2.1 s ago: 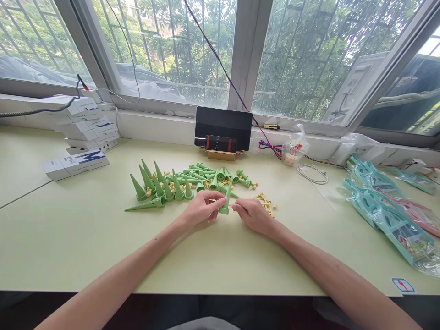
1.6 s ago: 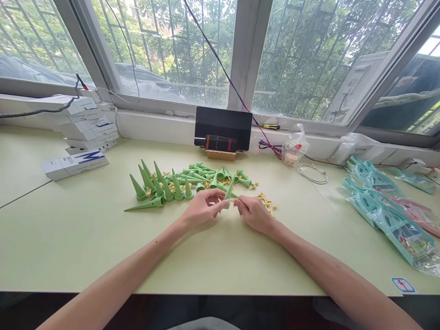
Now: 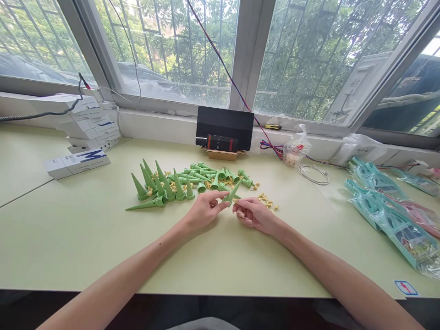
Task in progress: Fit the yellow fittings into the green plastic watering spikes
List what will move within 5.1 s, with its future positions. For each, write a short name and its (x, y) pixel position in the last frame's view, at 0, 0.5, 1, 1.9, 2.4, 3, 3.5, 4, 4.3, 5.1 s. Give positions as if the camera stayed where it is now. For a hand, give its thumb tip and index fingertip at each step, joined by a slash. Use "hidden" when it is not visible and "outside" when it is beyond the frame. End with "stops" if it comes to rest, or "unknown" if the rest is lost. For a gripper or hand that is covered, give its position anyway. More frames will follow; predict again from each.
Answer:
left hand: (230, 202)/(232, 193) (230, 203)/(233, 197) (230, 205)/(234, 202) (230, 204)/(233, 209) (231, 202)/(223, 215) (231, 203)/(223, 216) (232, 203)/(230, 210) (233, 203)/(232, 202) (233, 204)/(235, 203) (232, 206)/(233, 199)
right hand: (237, 202)/(236, 212) (235, 202)/(235, 214) (235, 205)/(238, 217) (236, 209)/(242, 220) (236, 210)/(245, 219) (237, 210)/(247, 218) (237, 208)/(242, 217) (236, 204)/(239, 213) (236, 203)/(239, 213) (237, 204)/(245, 216)

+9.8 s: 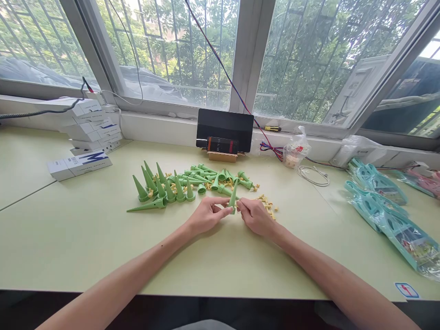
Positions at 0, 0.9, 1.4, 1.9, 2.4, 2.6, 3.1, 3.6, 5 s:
left hand: (233, 210)/(238, 205) (233, 206)/(238, 206) (233, 206)/(236, 201) (233, 208)/(237, 200) (233, 206)/(240, 199) (233, 206)/(240, 198) (234, 205)/(239, 203) (233, 205)/(237, 204) (232, 207)/(231, 215)

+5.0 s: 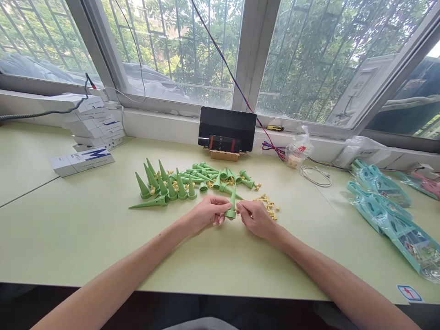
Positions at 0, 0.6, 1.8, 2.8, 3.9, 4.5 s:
left hand: (234, 205)/(232, 214) (234, 201)/(235, 211) (239, 212)/(243, 207) (240, 212)/(247, 213) (240, 218)/(240, 225) (242, 218)/(247, 211)

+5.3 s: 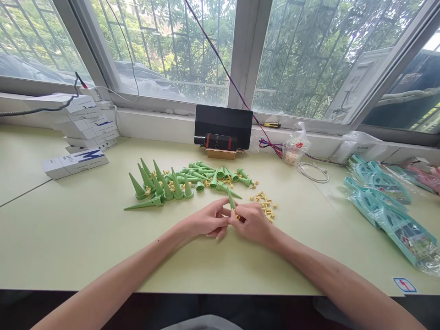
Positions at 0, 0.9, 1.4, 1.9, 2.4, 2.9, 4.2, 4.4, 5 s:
green plastic watering spike: (232, 203) (232, 203) (232, 202) (232, 202) (232, 202) (231, 204) (221, 195) (221, 199) (218, 204)
small yellow fitting: (238, 216) (238, 217) (238, 217) (238, 217) (238, 217) (236, 215) (230, 201) (228, 206) (226, 207)
left hand: (238, 219)/(239, 212) (239, 221)/(237, 214) (238, 221)/(236, 214) (238, 222)/(236, 215) (238, 221)/(234, 215) (237, 219)/(242, 210) (228, 202)/(223, 183) (228, 204)/(226, 187) (225, 204)/(226, 198)
right hand: (235, 213)/(245, 225) (235, 214)/(245, 226) (234, 213)/(244, 226) (235, 214)/(246, 225) (234, 213)/(245, 225) (232, 211)/(246, 222) (242, 193)/(244, 209) (244, 191)/(246, 208) (246, 190)/(250, 207)

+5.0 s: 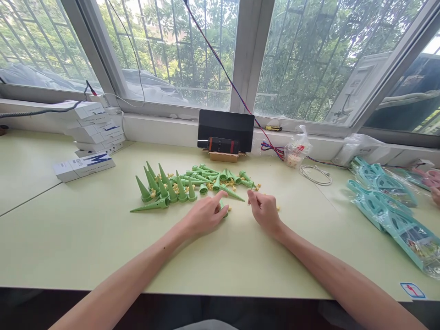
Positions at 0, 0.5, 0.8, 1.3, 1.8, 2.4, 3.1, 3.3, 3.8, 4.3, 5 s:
small yellow fitting: hidden hidden hidden hidden hidden hidden hidden (242, 192) (234, 199) stops
left hand: (228, 206)/(230, 200) (223, 202)/(225, 200) (226, 204)/(229, 202) (232, 215)/(239, 222) (227, 211)/(236, 214) (224, 204)/(234, 204) (224, 199)/(231, 198) (225, 197)/(229, 195) (227, 198)/(228, 202) (226, 198)/(225, 204) (226, 198)/(225, 205)
right hand: (249, 192)/(253, 209) (249, 192)/(250, 198) (240, 198)/(237, 192) (232, 204)/(230, 190) (240, 199)/(233, 197) (250, 200)/(240, 199) (250, 194)/(242, 196) (245, 194)/(237, 190) (238, 203)/(233, 193) (242, 198)/(242, 204) (237, 201)/(236, 197)

